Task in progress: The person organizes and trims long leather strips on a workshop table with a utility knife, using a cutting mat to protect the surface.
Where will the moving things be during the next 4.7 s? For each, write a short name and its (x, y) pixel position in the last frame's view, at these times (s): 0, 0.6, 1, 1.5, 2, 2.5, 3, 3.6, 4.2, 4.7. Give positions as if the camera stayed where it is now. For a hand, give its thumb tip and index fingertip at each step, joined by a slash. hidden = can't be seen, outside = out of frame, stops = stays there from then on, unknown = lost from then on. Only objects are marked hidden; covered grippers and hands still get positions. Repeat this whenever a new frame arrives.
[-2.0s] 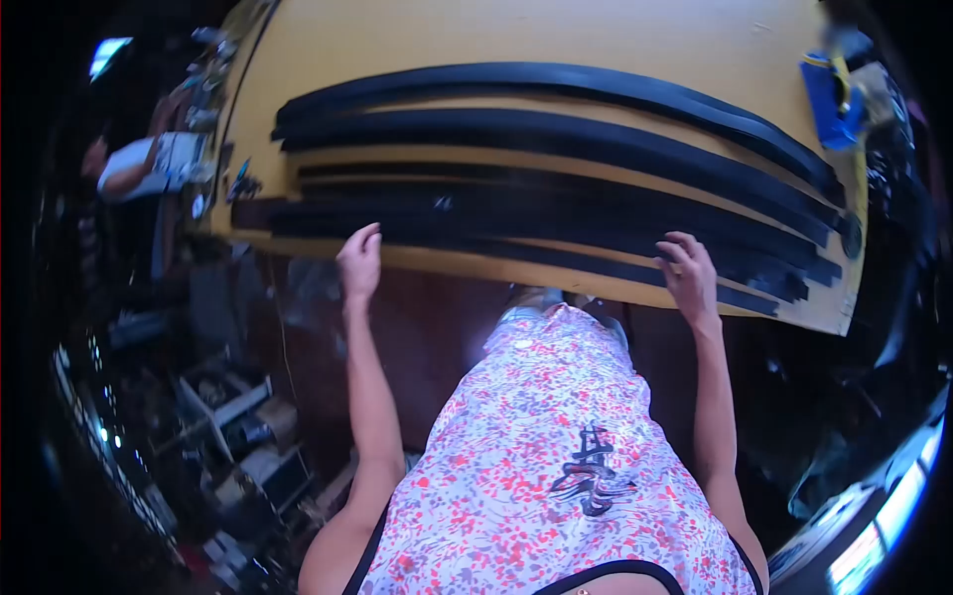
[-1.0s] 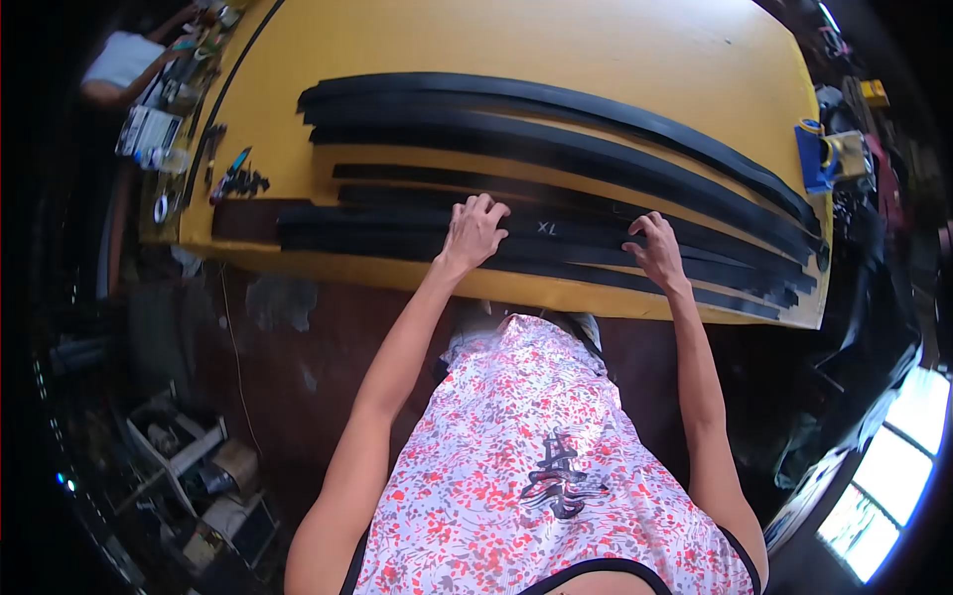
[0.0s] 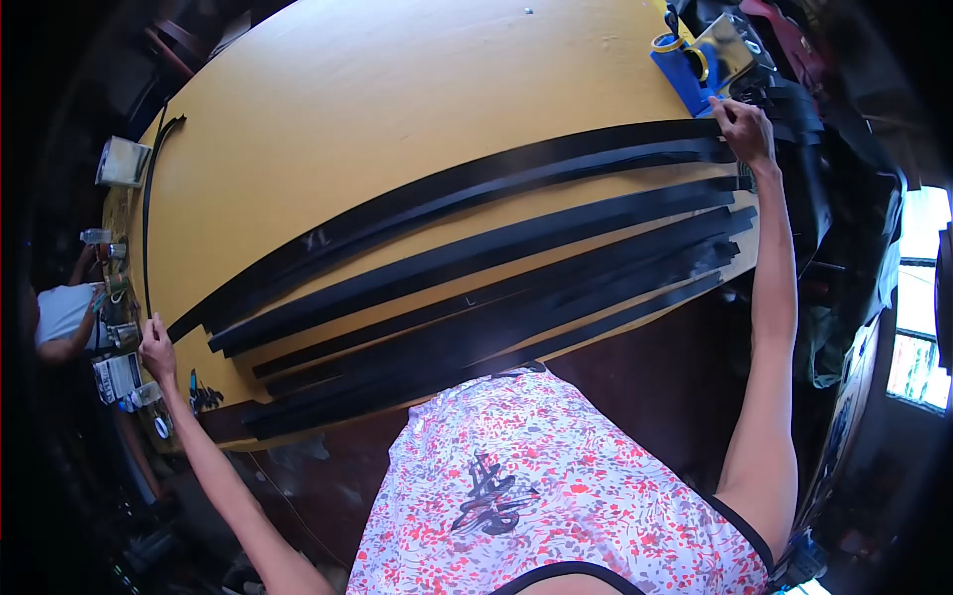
black leather strip marked XL: (316, 239) (380, 223) stops
plain black leather strip: hidden hidden (383, 384) (358, 393) (344, 398) (348, 398) (359, 389) (355, 376) (351, 375) (365, 379)
left hand: (155, 316)/(156, 322) (263, 357)/(262, 352) (282, 435)/(270, 423) (269, 435)/(253, 428) (250, 440)/(247, 431) (244, 440)/(243, 436) (227, 438)/(227, 432) (245, 411)/(244, 407) (245, 418)/(243, 413) (255, 428)/(248, 414)
right hand: (714, 100)/(723, 114) (539, 256)/(537, 250) (461, 372)/(448, 359) (405, 387)/(389, 376) (333, 418)/(315, 406) (332, 415)/(319, 402) (351, 401)/(339, 396) (330, 405)/(317, 389) (336, 405)/(316, 390) (338, 402)/(321, 389)

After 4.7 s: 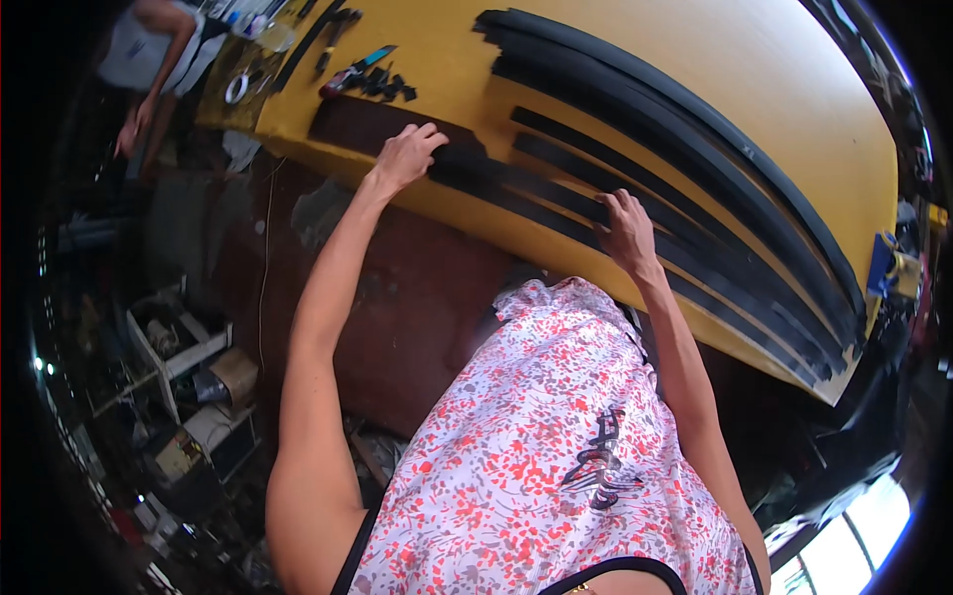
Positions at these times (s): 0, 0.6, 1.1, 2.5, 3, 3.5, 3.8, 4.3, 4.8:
plain black leather strip: (633, 231) (646, 249) (661, 258) (663, 289) (678, 293) (662, 269) stops
left hand: (430, 161)/(443, 141) (429, 162)/(446, 142) (430, 162)/(447, 143) (418, 163)/(436, 140) (425, 152)/(441, 129) (585, 183)/(600, 166) (587, 187)/(603, 172) (557, 162)/(560, 149) (523, 142)/(525, 131)
right hand: (598, 225)/(601, 199) (642, 250)/(648, 228) (709, 293)/(722, 278) (810, 366)/(816, 353) (809, 351)/(813, 336) (715, 265)/(725, 246) (716, 267)/(727, 249) (790, 299)/(790, 297) (836, 362)/(840, 355)

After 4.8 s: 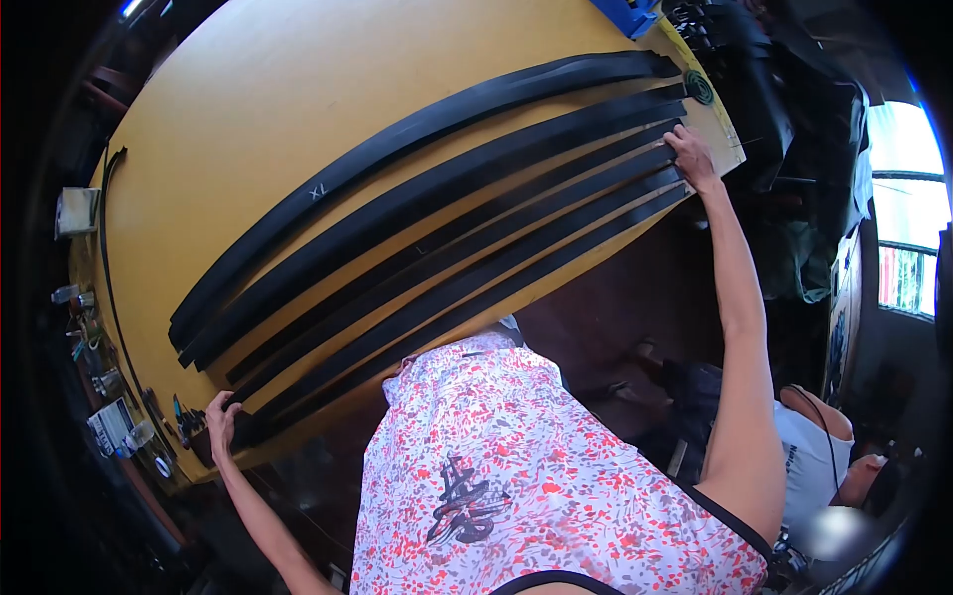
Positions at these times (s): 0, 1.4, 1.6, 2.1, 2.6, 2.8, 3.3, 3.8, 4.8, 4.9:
plain black leather strip: (429, 266) (429, 302) (423, 304) (394, 314) (430, 296) (427, 296) (447, 287) (437, 299) (390, 304) (391, 301)
left hand: (237, 407)/(232, 398) (230, 451)/(227, 443) (227, 448)/(224, 441) (228, 431)/(226, 426) (238, 443)/(229, 428) (241, 445)/(233, 430) (240, 443)/(232, 427) (245, 439)/(232, 418) (231, 442)/(225, 423) (234, 441)/(230, 423)
right hand: (674, 150)/(668, 140) (630, 207)/(609, 180) (527, 266)/(498, 241) (412, 332)/(391, 314) (411, 329)/(403, 315) (425, 322)/(416, 309) (622, 207)/(612, 197) (634, 207)/(621, 184) (439, 312)/(416, 299) (433, 315)/(412, 300)

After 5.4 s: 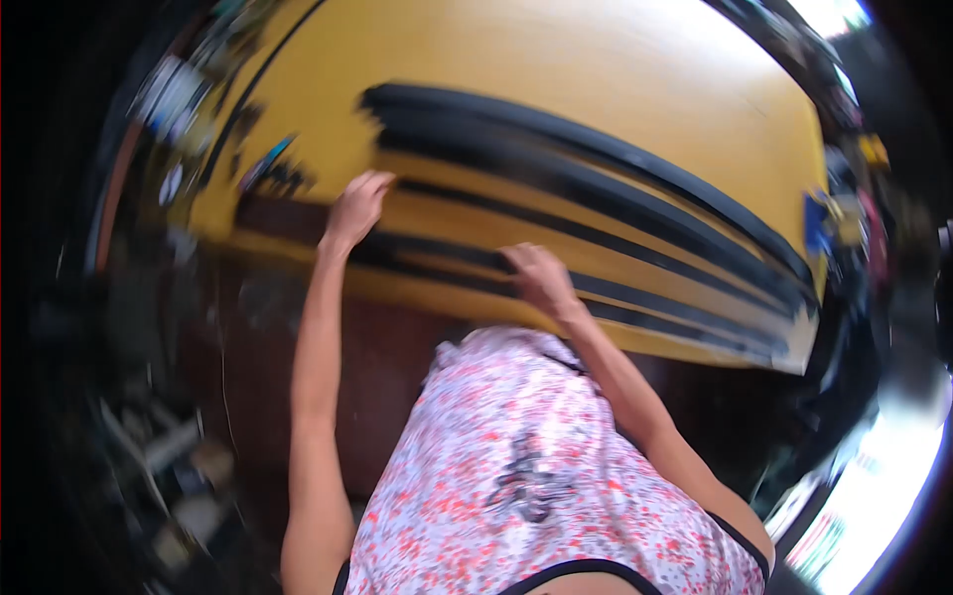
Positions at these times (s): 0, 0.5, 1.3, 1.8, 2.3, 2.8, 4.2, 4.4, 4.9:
black leather strip marked L: (633, 250) (651, 260) (560, 281) (560, 281) (556, 281) (610, 287) (587, 265) (606, 270) (619, 281)
left hand: (382, 187)/(387, 178) (417, 191)/(415, 186) (317, 221)/(316, 217) (324, 220)/(325, 208) (321, 222)/(322, 201) (316, 236)/(324, 210) (321, 227)/(317, 222) (327, 229)/(324, 218) (319, 229)/(326, 218)
right hand: (519, 271)/(507, 251) (568, 247)/(590, 212) (781, 347)/(783, 329) (749, 344)/(754, 331) (751, 339)/(757, 323) (670, 277)/(669, 262) (347, 237)/(343, 229) (354, 234)/(348, 226) (353, 231)/(351, 222)

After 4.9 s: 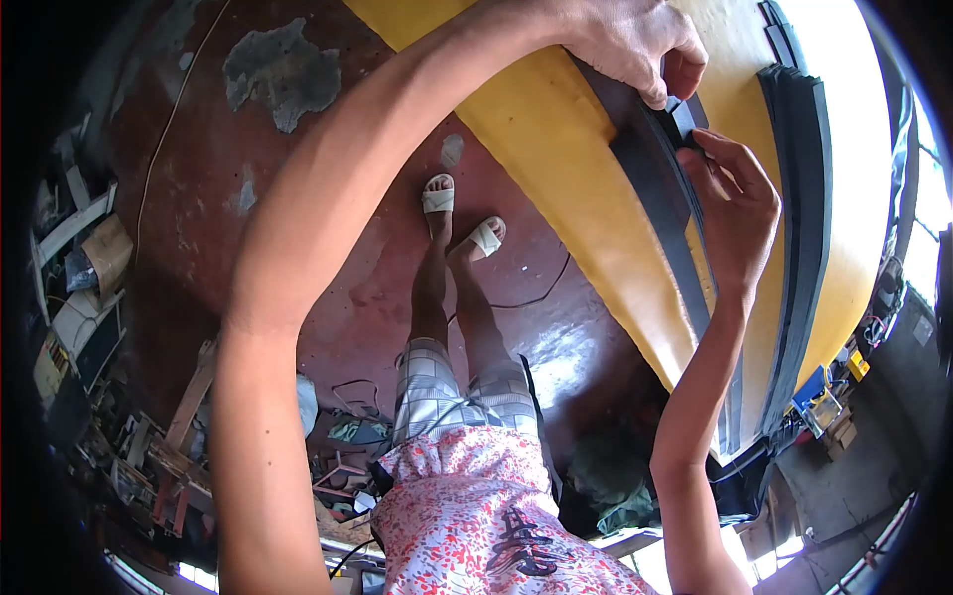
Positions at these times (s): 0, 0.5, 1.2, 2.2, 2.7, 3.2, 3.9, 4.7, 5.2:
black leather strip marked L: (736, 372) (735, 381) (774, 348) (721, 342) (732, 378) (736, 398) (740, 401) (738, 398) (801, 432)
left hand: (659, 90)/(670, 81) (649, 100)/(663, 90) (657, 122)/(689, 109) (663, 172)/(699, 174) (653, 151)/(674, 140) (646, 132)/(663, 122) (666, 148)/(703, 154) (687, 158)/(713, 162) unknown
right hand: (688, 155)/(695, 137) (680, 158)/(691, 134) (688, 164)/(696, 150) (724, 372)/(730, 368) (728, 432)/(732, 430) (725, 448)/(734, 444) (735, 449)/(744, 447) (765, 434)/(780, 427) (718, 192)/(741, 175)

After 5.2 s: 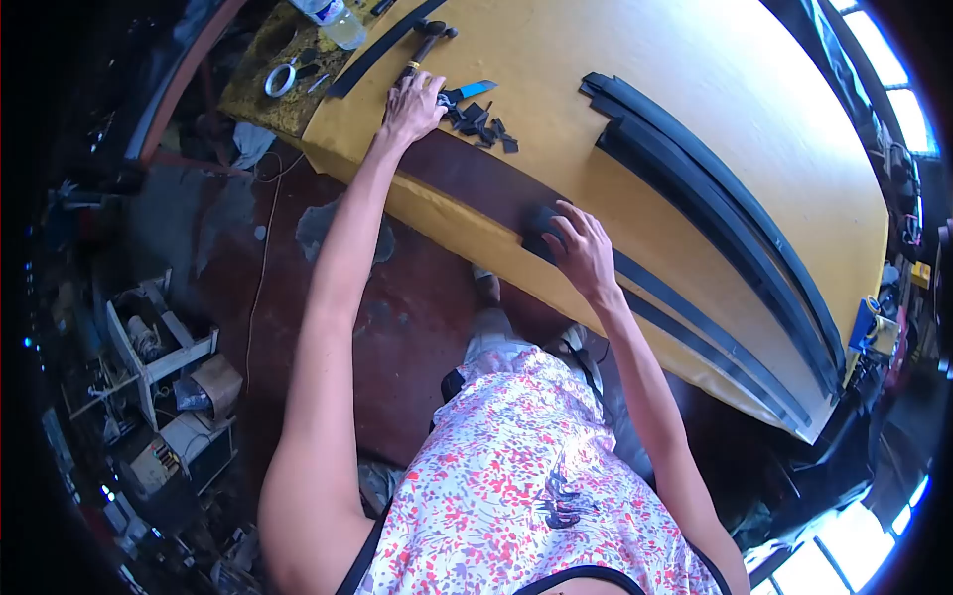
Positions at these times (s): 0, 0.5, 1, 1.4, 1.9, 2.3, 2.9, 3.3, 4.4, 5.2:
black leather strip marked L: (715, 330) (703, 309) (717, 292) (712, 280) (715, 273) (721, 271) (719, 272) (718, 263) (648, 215) (662, 219)
utility knife with blue blade: (451, 97) (452, 99) (496, 237) (526, 232) (529, 228) (532, 228) (532, 228) (531, 227) (517, 258) (531, 230)
left hand: (439, 104)/(440, 77) (442, 119)/(440, 100) (495, 245)/(492, 222) (521, 253)/(521, 225) (527, 249)/(526, 220) (529, 251)/(525, 224) (531, 248)/(526, 223) (528, 250)/(526, 222) (512, 263)/(519, 239) (528, 236)/(536, 213)

